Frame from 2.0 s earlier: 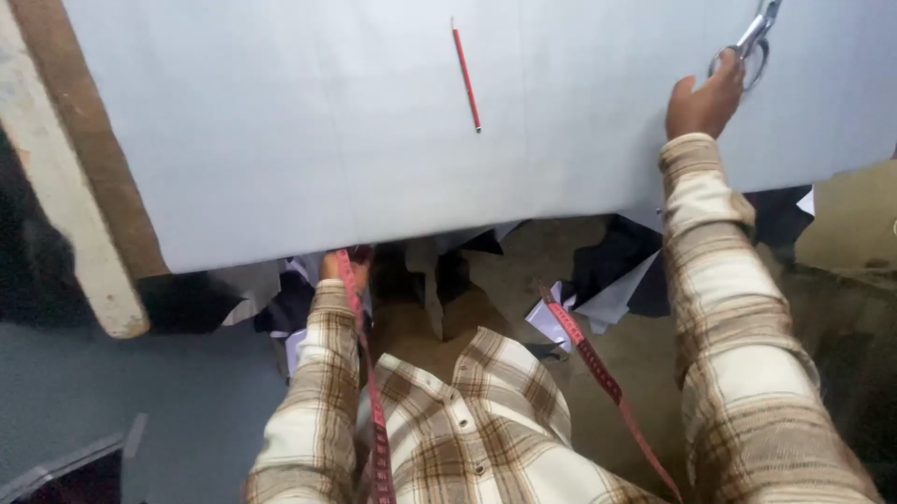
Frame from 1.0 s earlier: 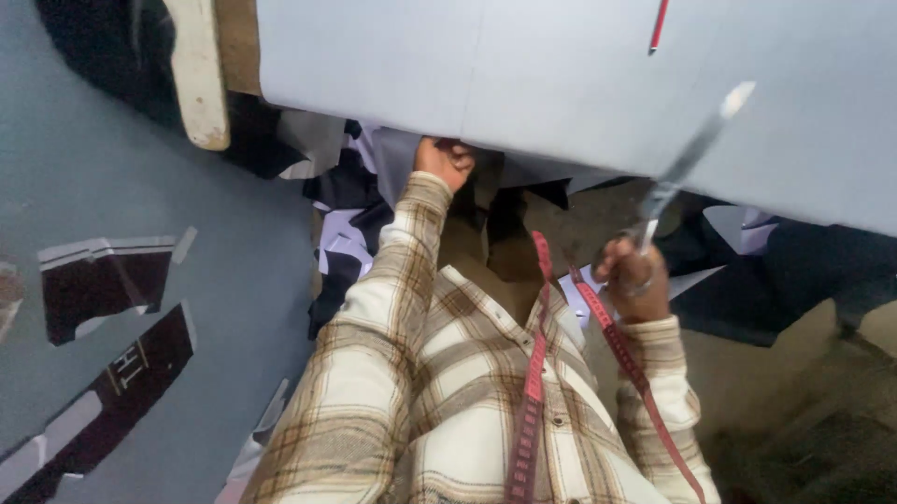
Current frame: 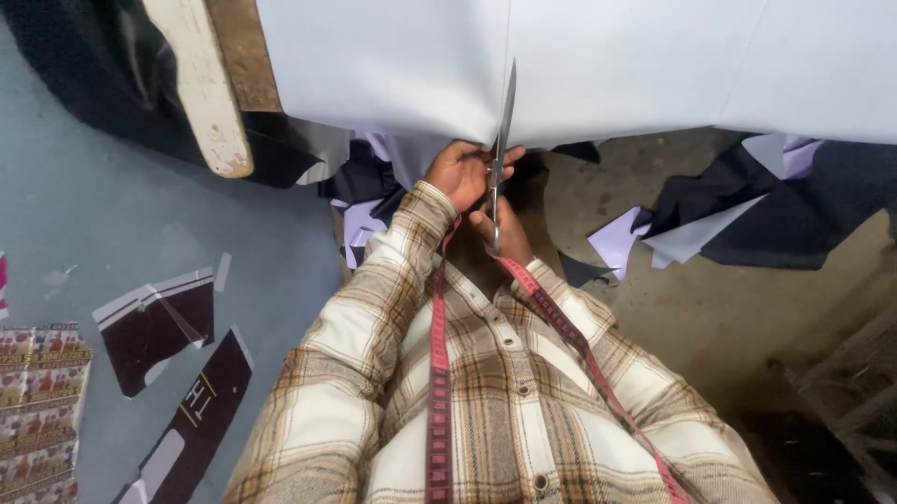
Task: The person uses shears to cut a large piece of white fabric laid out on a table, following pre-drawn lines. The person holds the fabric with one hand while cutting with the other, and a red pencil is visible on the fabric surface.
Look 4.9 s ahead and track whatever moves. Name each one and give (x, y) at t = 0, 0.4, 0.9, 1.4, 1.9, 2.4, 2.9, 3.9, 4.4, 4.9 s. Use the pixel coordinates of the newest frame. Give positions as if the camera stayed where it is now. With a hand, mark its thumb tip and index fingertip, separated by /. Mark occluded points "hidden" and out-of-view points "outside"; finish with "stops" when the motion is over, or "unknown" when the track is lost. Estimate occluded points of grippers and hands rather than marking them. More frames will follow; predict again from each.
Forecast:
large metal shears: (499, 161) (498, 155) (498, 151) (499, 117) (502, 95) (507, 53) outside outside outside outside
left hand: (479, 148)/(490, 148) (479, 147)/(490, 146) (476, 147)/(488, 144) (474, 144)/(488, 140) (472, 148)/(483, 145) (473, 144)/(489, 142) (472, 149)/(493, 146) (480, 139)/(485, 154) outside outside
right hand: (470, 213)/(480, 212) (467, 202)/(479, 207) (466, 199)/(480, 215) (467, 171)/(480, 186) (471, 150)/(488, 169) (474, 107)/(496, 135) (475, 49)/(497, 87) outside/(514, 27) outside outside

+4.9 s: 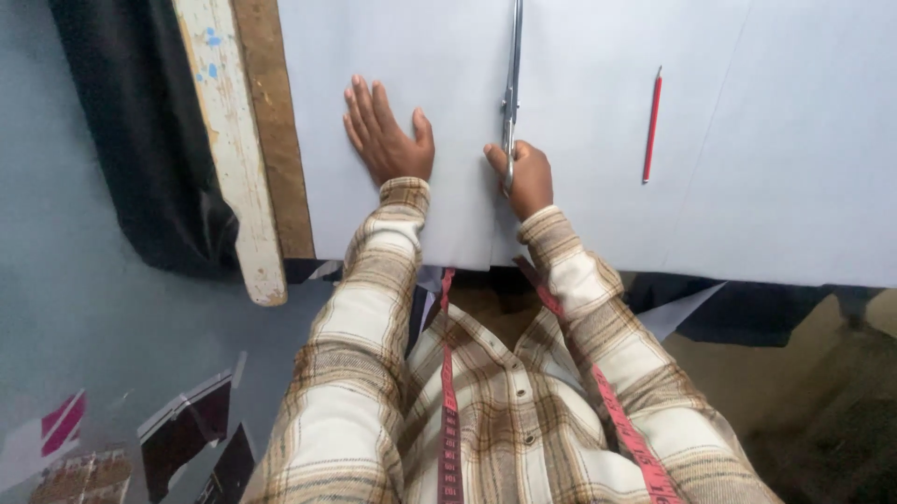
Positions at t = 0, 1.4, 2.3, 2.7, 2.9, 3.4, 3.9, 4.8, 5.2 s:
large metal shears: (512, 98) outside outside outside outside outside outside outside outside
right hand: (486, 146)/(511, 169) (492, 19)/(506, 47) outside outside outside outside outside outside outside

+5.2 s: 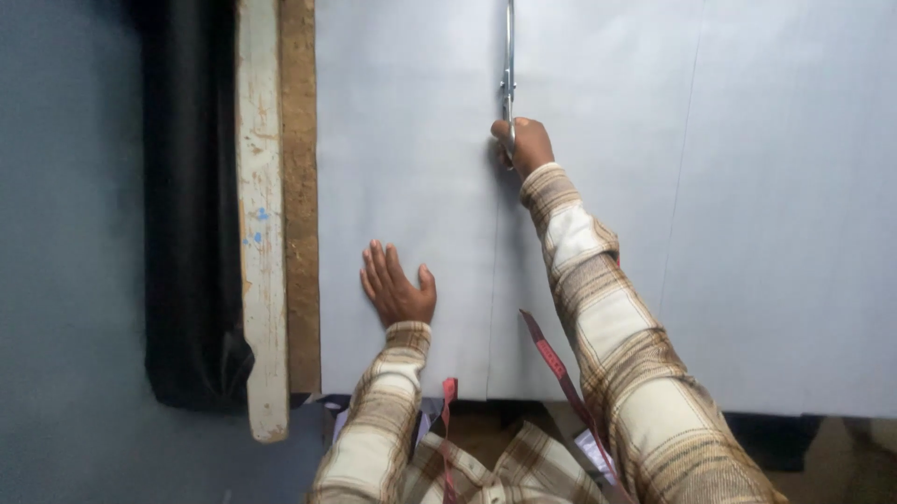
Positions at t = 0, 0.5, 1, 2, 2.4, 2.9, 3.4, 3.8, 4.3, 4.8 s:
large metal shears: (507, 81) (546, 382) (704, 443) (656, 478) (639, 442) (635, 424) (639, 413) (646, 395) (642, 363) (662, 351)
left hand: (423, 271)/(391, 250) (426, 270)/(408, 257) (592, 394)/(593, 392) (604, 384)/(609, 386) (624, 411)/(632, 410) (622, 407)/(631, 407) (618, 408)/(625, 409) (623, 407)/(626, 404) (613, 400)/(616, 397) (635, 432)/(640, 448)
right hand: (493, 134)/(498, 147) (549, 426)/(560, 434) (689, 488)/(692, 501) outside (634, 496)/(632, 491) (621, 467)/(627, 478) (624, 455)/(632, 468) (628, 437)/(636, 451) (625, 397)/(632, 409) (641, 386)/(649, 405)

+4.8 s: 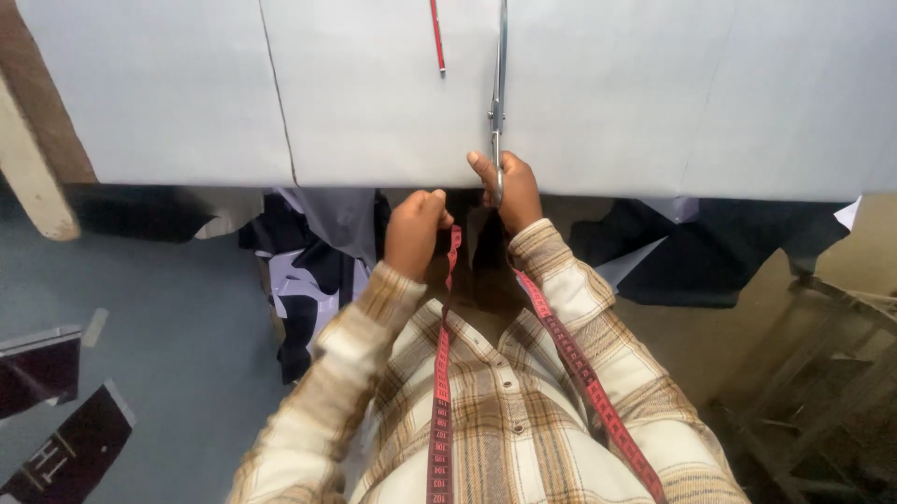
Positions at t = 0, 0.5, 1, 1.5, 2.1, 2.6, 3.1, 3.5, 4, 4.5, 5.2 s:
large metal shears: (498, 106) (500, 96) (496, 65) (498, 17) outside outside outside outside outside outside outside
red pencil: (437, 35) (437, 35) (437, 35) (437, 35) outside stops
left hand: (446, 199)/(453, 219) (516, 393)/(589, 333) (578, 325)/(570, 284) (457, 9)/outside outside outside outside stops
right hand: (470, 153)/(485, 179) (471, 145)/(489, 171) (469, 120)/(487, 146) (467, 73)/(488, 108) (471, 45)/(488, 77) (471, 5)/(488, 38) outside outside outside outside outside

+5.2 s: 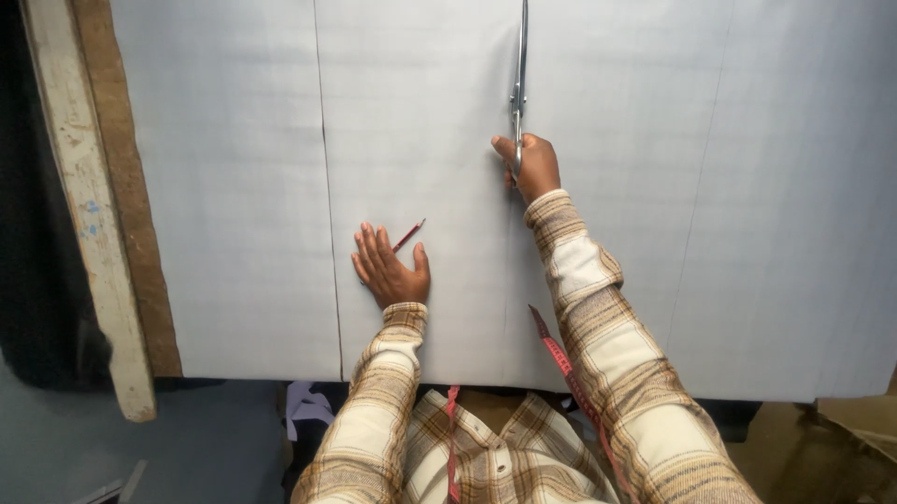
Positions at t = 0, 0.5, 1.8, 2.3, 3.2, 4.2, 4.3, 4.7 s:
large metal shears: (519, 95) (525, 43) (530, 7) (528, 211) (695, 448) outside (733, 500) (669, 456)
red pencil: (402, 242) (402, 242) (402, 242) (412, 235) (559, 401) (613, 370) (616, 374) (623, 404)
left hand: (419, 243)/(381, 228) (421, 242)/(382, 226) (417, 242)/(384, 227) (409, 242)/(403, 235) (549, 372)/(566, 385) (592, 354)/(601, 356) (602, 355)/(603, 358) (618, 375)/(620, 374)
right hand: (496, 139)/(506, 159) (499, 92)/(509, 112) (511, 62)/(514, 74) (511, 253)/(521, 265) (681, 489)/(683, 491) outside outside outside

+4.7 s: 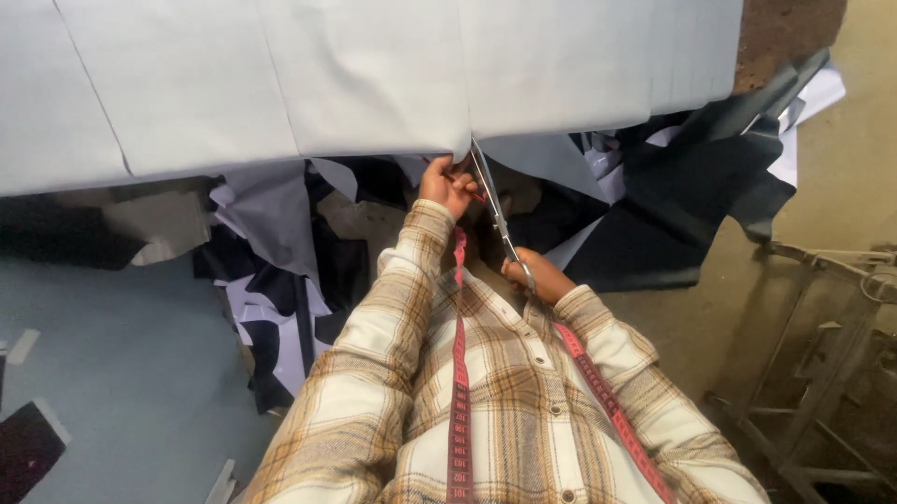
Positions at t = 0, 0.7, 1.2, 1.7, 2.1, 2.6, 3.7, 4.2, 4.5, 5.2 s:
large metal shears: (500, 221) (479, 186) (478, 185) (471, 147) (469, 121) (468, 97) (451, 2) outside outside outside
red pencil: (464, 188) (455, 185) (456, 192) (457, 199) (458, 205) (460, 209) (451, 209) (453, 214) (453, 213) (458, 222)
left hand: (452, 156)/(456, 156) (451, 160)/(452, 165) (449, 165)/(449, 173) (448, 160)/(447, 167) (451, 164)/(452, 169) (451, 168)/(454, 171) (449, 170)/(454, 171) (450, 176)/(459, 175) (449, 178)/(450, 182) (468, 214)/(470, 219)
right hand: (503, 271)/(504, 274) (465, 230)/(470, 234) (462, 225)/(472, 238) (451, 187)/(468, 203) (448, 162)/(465, 180) (448, 140)/(465, 157) (434, 52)/(451, 71) (428, 1)/(445, 25) outside/(444, 4) outside

